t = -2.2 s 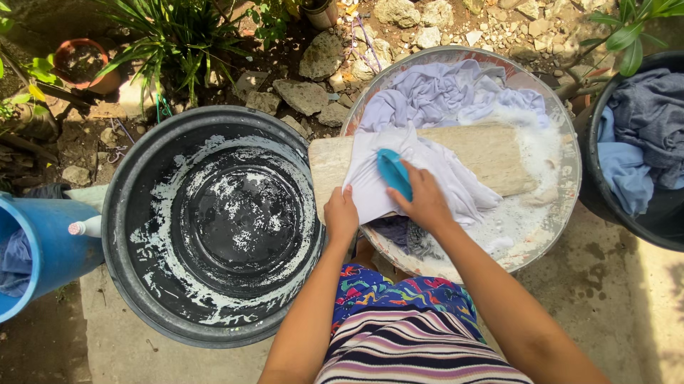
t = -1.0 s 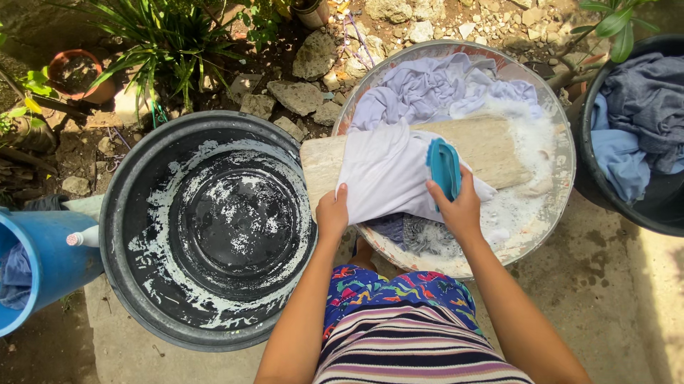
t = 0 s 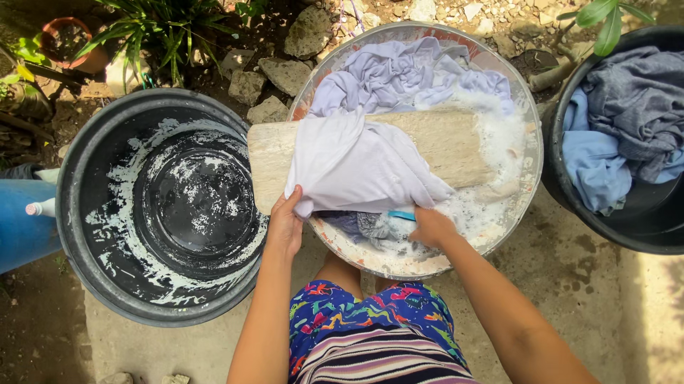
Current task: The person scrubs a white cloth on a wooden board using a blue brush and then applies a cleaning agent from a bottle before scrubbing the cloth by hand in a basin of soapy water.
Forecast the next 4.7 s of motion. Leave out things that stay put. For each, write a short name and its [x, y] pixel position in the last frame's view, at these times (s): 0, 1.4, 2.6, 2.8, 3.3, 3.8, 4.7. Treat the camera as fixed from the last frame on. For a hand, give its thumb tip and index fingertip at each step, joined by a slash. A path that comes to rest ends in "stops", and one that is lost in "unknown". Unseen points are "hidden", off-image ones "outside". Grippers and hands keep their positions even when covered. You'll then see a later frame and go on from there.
blue scrub brush: [406, 217] [293, 167] [330, 107] [282, 172] [302, 154] [308, 122] [361, 175]
left hand: [298, 186]/[304, 180] [286, 185]/[291, 195] [288, 185]/[294, 197] [288, 191]/[292, 193] [290, 193]/[294, 203] [289, 191]/[295, 202] [297, 189]/[302, 187]
right hand: [412, 239]/[418, 217] [292, 188]/[300, 154] [322, 130]/[340, 95] [288, 180]/[297, 143] [298, 177]/[311, 141] [302, 144]/[319, 111] [347, 181]/[367, 167]

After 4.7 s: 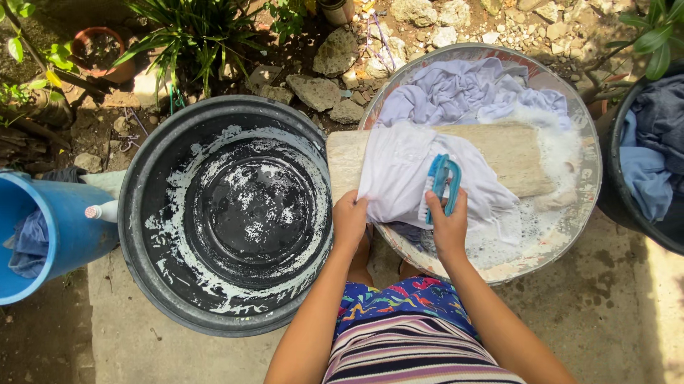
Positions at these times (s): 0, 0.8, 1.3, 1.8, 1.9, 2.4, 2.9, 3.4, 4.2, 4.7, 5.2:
blue scrub brush: [440, 188] [420, 174] [424, 139] [429, 118] [385, 163] [476, 185] [558, 214] [522, 204] [490, 181] [425, 147] [405, 158]
white cloth: [422, 178] [434, 184] [426, 181] [422, 176] [440, 185] [445, 180] [485, 170] [545, 165] [494, 183] [451, 190] [452, 187]
left hand: [367, 199]/[367, 197] [354, 191]/[355, 203] [362, 200]/[360, 212] [363, 202]/[363, 215] [364, 205]/[363, 217] [372, 184]/[384, 188] [382, 156]/[378, 126] [395, 154]/[420, 161] [371, 196]/[378, 195] [356, 204]/[361, 217] [354, 202]/[358, 213]
right hand: [429, 192]/[443, 180] [413, 189]/[432, 158] [409, 156]/[432, 128] [417, 131]/[441, 108] [380, 184]/[393, 151] [480, 191]/[478, 198] [555, 216]/[549, 204] [525, 197]/[513, 200] [485, 184]/[485, 175] [414, 163]/[436, 139] [395, 179]/[412, 150]

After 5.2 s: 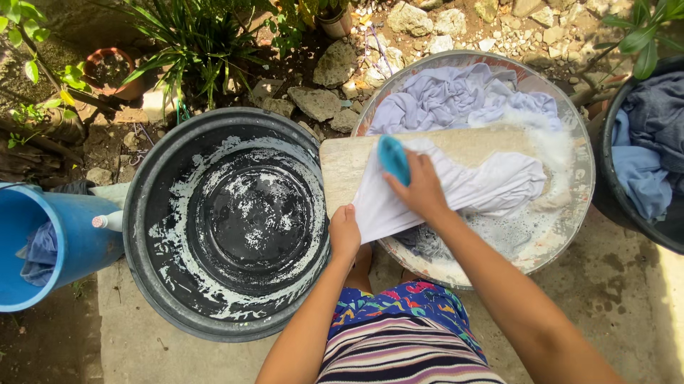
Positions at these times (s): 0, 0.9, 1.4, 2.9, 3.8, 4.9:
blue scrub brush: [393, 160] [505, 135] [505, 135] [468, 235] [496, 226] [496, 226]
white cloth: [433, 185] [525, 185] outside [523, 196] [266, 250] [266, 250]
small white bottle with pink cap: [111, 221] [111, 221] [111, 221] [111, 221] [152, 209] [148, 221]
left hand: [349, 204]/[354, 215] [409, 161]/[426, 164] [359, 123]/[376, 109] [366, 207]/[364, 182] [164, 221]/[149, 204] [176, 218]/[164, 203]
right hand: [385, 180]/[400, 151] [466, 189]/[462, 160] [543, 161]/[552, 160] [483, 251]/[479, 228] [289, 229]/[287, 220] [270, 239]/[265, 200]

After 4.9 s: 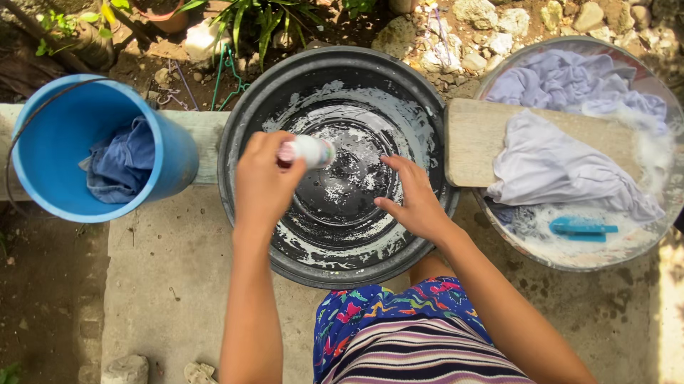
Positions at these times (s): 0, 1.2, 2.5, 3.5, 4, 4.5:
white cloth: [563, 167] [565, 166] [547, 168] [533, 171] [546, 175] [546, 175]
small white bottle with pink cap: [308, 151] [609, 170] [592, 161] [596, 160] [579, 154] [389, 179]
left hand: [300, 159]/[291, 139] [478, 175]/[467, 165] [475, 193]/[474, 150] [472, 194]/[472, 155] [501, 170]/[484, 154] [387, 175]/[373, 153]
right hand: [377, 202]/[385, 159] [597, 188]/[596, 162] [576, 178]/[571, 151] [590, 177]/[586, 156] [556, 182]/[547, 155] [380, 195]/[376, 147]

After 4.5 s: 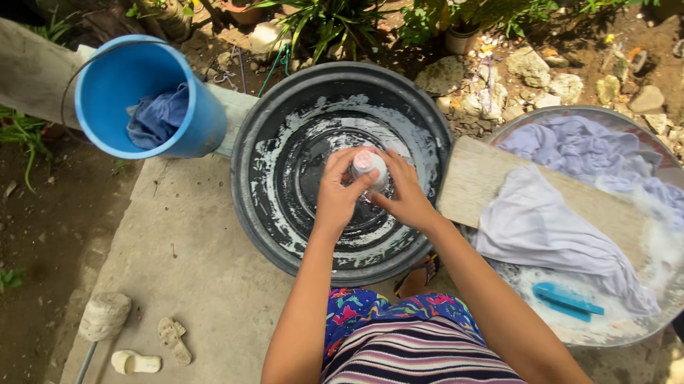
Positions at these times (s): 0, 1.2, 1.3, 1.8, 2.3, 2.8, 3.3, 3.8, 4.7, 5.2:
blue scrub brush: [565, 301] [565, 301] [565, 301] [565, 301] [524, 288] [565, 271] [557, 209] [487, 219] [499, 211] [537, 201]
white cloth: [553, 235] [553, 235] [553, 235] [553, 235] [539, 231] [551, 239] [537, 240] [545, 239] [537, 238] [525, 237]
small white bottle with pink cap: [369, 170] [219, 127] [223, 123] stops
left hand: [376, 174]/[371, 151] [241, 141]/[213, 130] [235, 146]/[212, 141] [371, 191]/[374, 188] [448, 229]/[436, 219] [456, 212]/[456, 220] [446, 207]/[441, 213] [442, 208]/[438, 214] [436, 213]/[432, 219] [434, 213]/[428, 219]
right hand: [371, 198]/[380, 152] [338, 201]/[345, 180] [341, 202]/[349, 181] [468, 250]/[477, 233] [535, 301]/[535, 276] [542, 286]/[564, 271] [523, 215]/[552, 199] [466, 238]/[489, 214] [482, 229]/[502, 204] [516, 211]/[544, 196]

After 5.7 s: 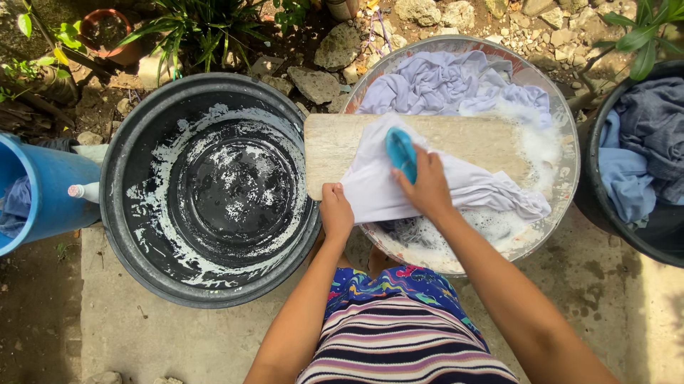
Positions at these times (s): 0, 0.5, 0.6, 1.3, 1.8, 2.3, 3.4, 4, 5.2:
blue scrub brush: [401, 154] [376, 196] [406, 168] [381, 184] [407, 145] [386, 121] [486, 224] [483, 213] [507, 207]
white cloth: [422, 179] [433, 183] [426, 177] [432, 174] [428, 174] [412, 168] [431, 177] [431, 183] [435, 188]
left hand: [338, 187]/[340, 193] [354, 181]/[358, 195] [352, 180]/[357, 189] [341, 173]/[346, 177] [342, 180]/[347, 186] [337, 182]/[340, 189] [349, 166]/[365, 162] [353, 171]/[363, 168] [388, 179]/[392, 182]
right hand: [392, 179]/[412, 150] [380, 205]/[396, 176] [401, 189]/[418, 160] [375, 206]/[389, 175] [393, 163]/[413, 136] [381, 139]/[400, 116] [469, 220]/[472, 221] [461, 219]/[480, 204] [485, 213]/[490, 209]

